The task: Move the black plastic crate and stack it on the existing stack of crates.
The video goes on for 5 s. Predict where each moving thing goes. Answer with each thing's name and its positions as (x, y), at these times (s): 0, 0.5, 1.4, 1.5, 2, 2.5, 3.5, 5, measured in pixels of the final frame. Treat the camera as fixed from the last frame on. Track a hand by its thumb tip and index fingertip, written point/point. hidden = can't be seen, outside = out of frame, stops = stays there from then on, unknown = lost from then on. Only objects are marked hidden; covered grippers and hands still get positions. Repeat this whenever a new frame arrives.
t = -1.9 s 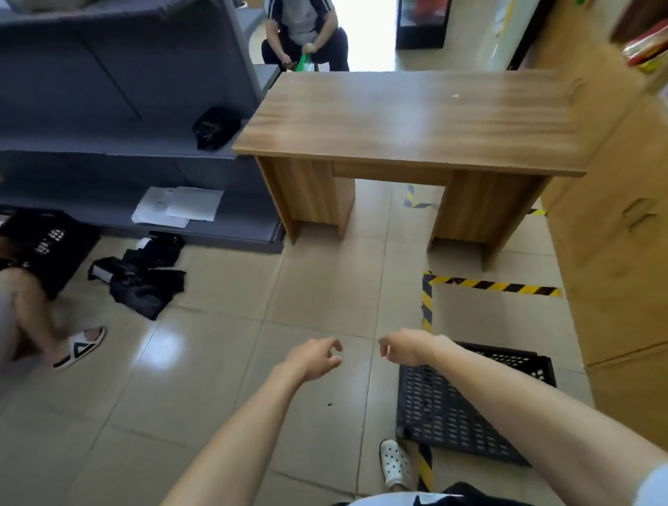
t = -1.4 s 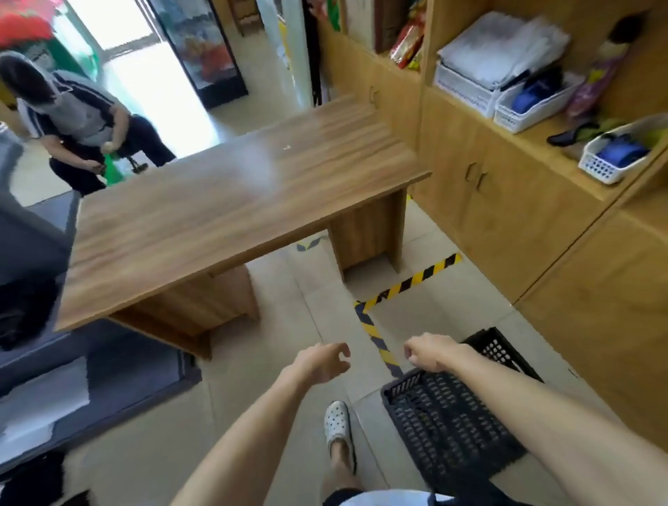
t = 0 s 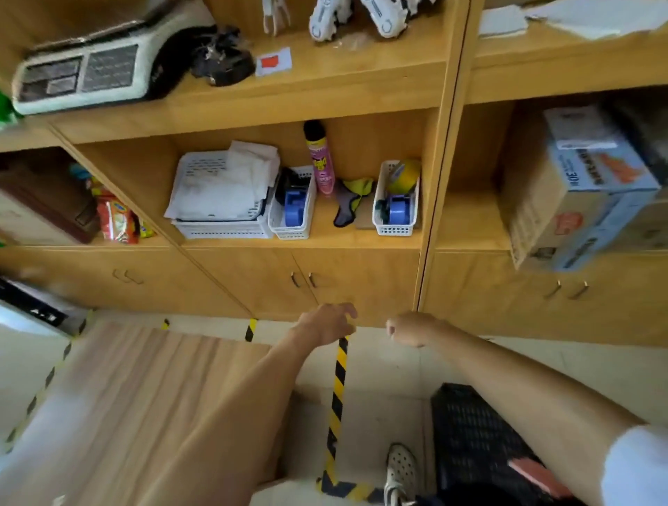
black plastic crate: (491, 454) (491, 454) (494, 478) (488, 478) (472, 467) (507, 489) outside hidden
left hand: (354, 327)/(354, 320) (460, 347)/(462, 341) (513, 411)/(522, 395) (515, 418)/(522, 397) (510, 423)/(502, 385) (563, 428)/(548, 415) outside unknown
right hand: (400, 334)/(400, 338) (532, 402)/(528, 414) outside outside outside outside unknown

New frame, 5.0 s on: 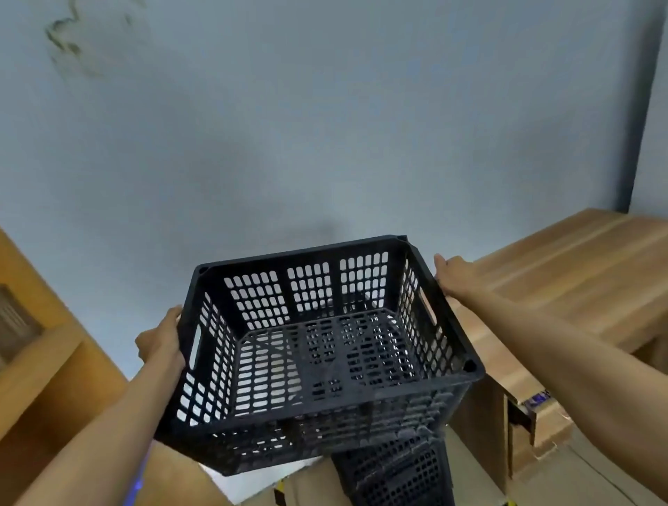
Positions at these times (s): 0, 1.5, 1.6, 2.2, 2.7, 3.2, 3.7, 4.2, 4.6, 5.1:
black plastic crate: (318, 355) (337, 327) (338, 329) (331, 325) (321, 317) (323, 318) (326, 316) (311, 305) (296, 296) (295, 304)
left hand: (185, 305)/(184, 325) (287, 258)/(284, 257) (288, 258)/(284, 257) (286, 259)/(286, 256) (296, 250)/(297, 248) (311, 254)/(314, 248) (326, 301)/(338, 299) (320, 318)/(346, 324) (316, 336)/(345, 328) (339, 342)/(357, 307)
right hand: (447, 262)/(443, 268) (433, 301)/(454, 293) (435, 301)/(459, 292) (424, 305)/(441, 302) (403, 316)/(429, 317) (398, 313)/(423, 307) (395, 310)/(428, 308) (381, 304)/(400, 302) (372, 298)/(391, 299) (357, 295)/(382, 277)

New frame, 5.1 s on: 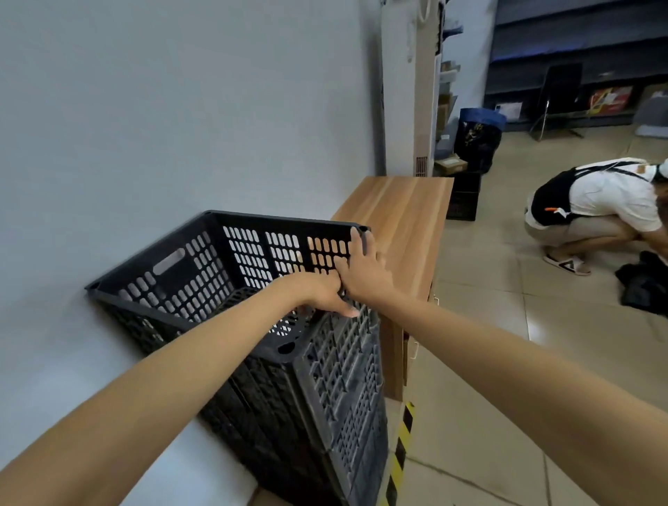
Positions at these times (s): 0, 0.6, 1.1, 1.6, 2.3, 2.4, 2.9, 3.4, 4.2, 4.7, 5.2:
black plastic crate: (250, 308) (277, 306) (282, 289) (294, 281) (333, 280) (335, 280) (330, 276) (325, 287) (333, 301) (333, 317) (345, 305)
stack of black plastic crates: (313, 438) (313, 438) (313, 438) (313, 438) (313, 438) (313, 438) (313, 438) (313, 438) (439, 445) (450, 481) (467, 453)
left hand: (360, 313)/(337, 275) (345, 297)/(331, 273) (345, 293)/(332, 277) (347, 287)/(334, 276) (365, 281)/(340, 284) (364, 280)/(340, 285) (356, 278)/(335, 291) (355, 290)/(334, 292) (352, 314)/(322, 309) (324, 327)/(314, 366) (389, 285)/(365, 310)
right hand: (339, 258)/(354, 230) (346, 279)/(341, 258) (344, 287)/(345, 267) (354, 269)/(347, 258) (354, 272)/(355, 261) (355, 270)/(360, 261) (350, 270)/(359, 262) (351, 274)/(362, 266) (353, 302)/(363, 293) (352, 340)/(358, 329) (390, 263)/(372, 271)

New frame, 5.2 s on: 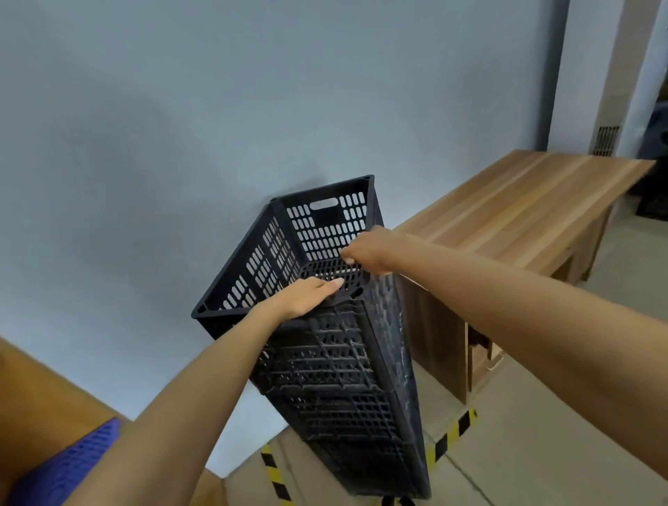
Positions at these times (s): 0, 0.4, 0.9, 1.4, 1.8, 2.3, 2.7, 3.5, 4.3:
black plastic crate: (308, 282) (323, 277) (337, 262) (337, 263) (329, 261) (329, 263) (315, 261) (268, 266) (266, 283)
stack of black plastic crates: (355, 433) (393, 403) (417, 375) (422, 365) (412, 362) (407, 362) (389, 360) (330, 360) (313, 402)
left hand: (343, 277)/(337, 291) (380, 276)/(354, 259) (371, 283)/(358, 252) (357, 291)/(348, 264) (330, 302)/(322, 274) (339, 270)/(320, 269) (317, 282)/(296, 279) (239, 294)/(219, 292) (249, 311)/(234, 302)
right hand: (364, 258)/(349, 260) (376, 261)/(359, 250) (361, 263)/(364, 250) (349, 262)/(352, 257) (325, 279)/(326, 267) (334, 266)/(326, 249) (316, 271)/(319, 253) (248, 281)/(253, 265) (260, 296)/(272, 281)

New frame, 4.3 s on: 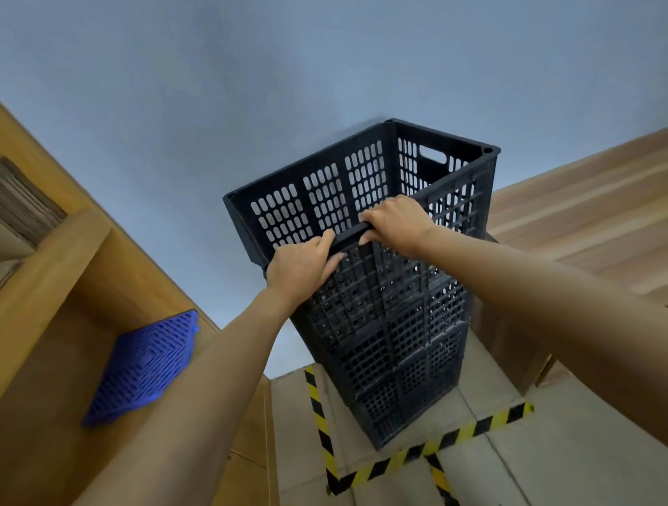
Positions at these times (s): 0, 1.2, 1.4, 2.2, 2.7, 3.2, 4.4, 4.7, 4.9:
black plastic crate: (365, 224) (342, 215) (336, 208) (346, 210) (346, 211) (345, 211) (334, 197) stops
stack of black plastic crates: (395, 370) (363, 343) (357, 331) (373, 337) (373, 334) (373, 334) (361, 309) stops
left hand: (343, 252)/(327, 238) (300, 240)/(288, 230) (290, 232)/(279, 223) (311, 234)/(292, 229) (335, 227)/(320, 216) (335, 222)/(322, 212) (321, 211)/(310, 201) stops
right hand: (356, 238)/(371, 223) (316, 228)/(332, 214) (306, 221)/(322, 210) (352, 220)/(367, 203) (351, 222)/(363, 200) (350, 216)/(369, 201) (338, 204)/(362, 192) (341, 202)/(362, 191) (342, 206)/(356, 185)

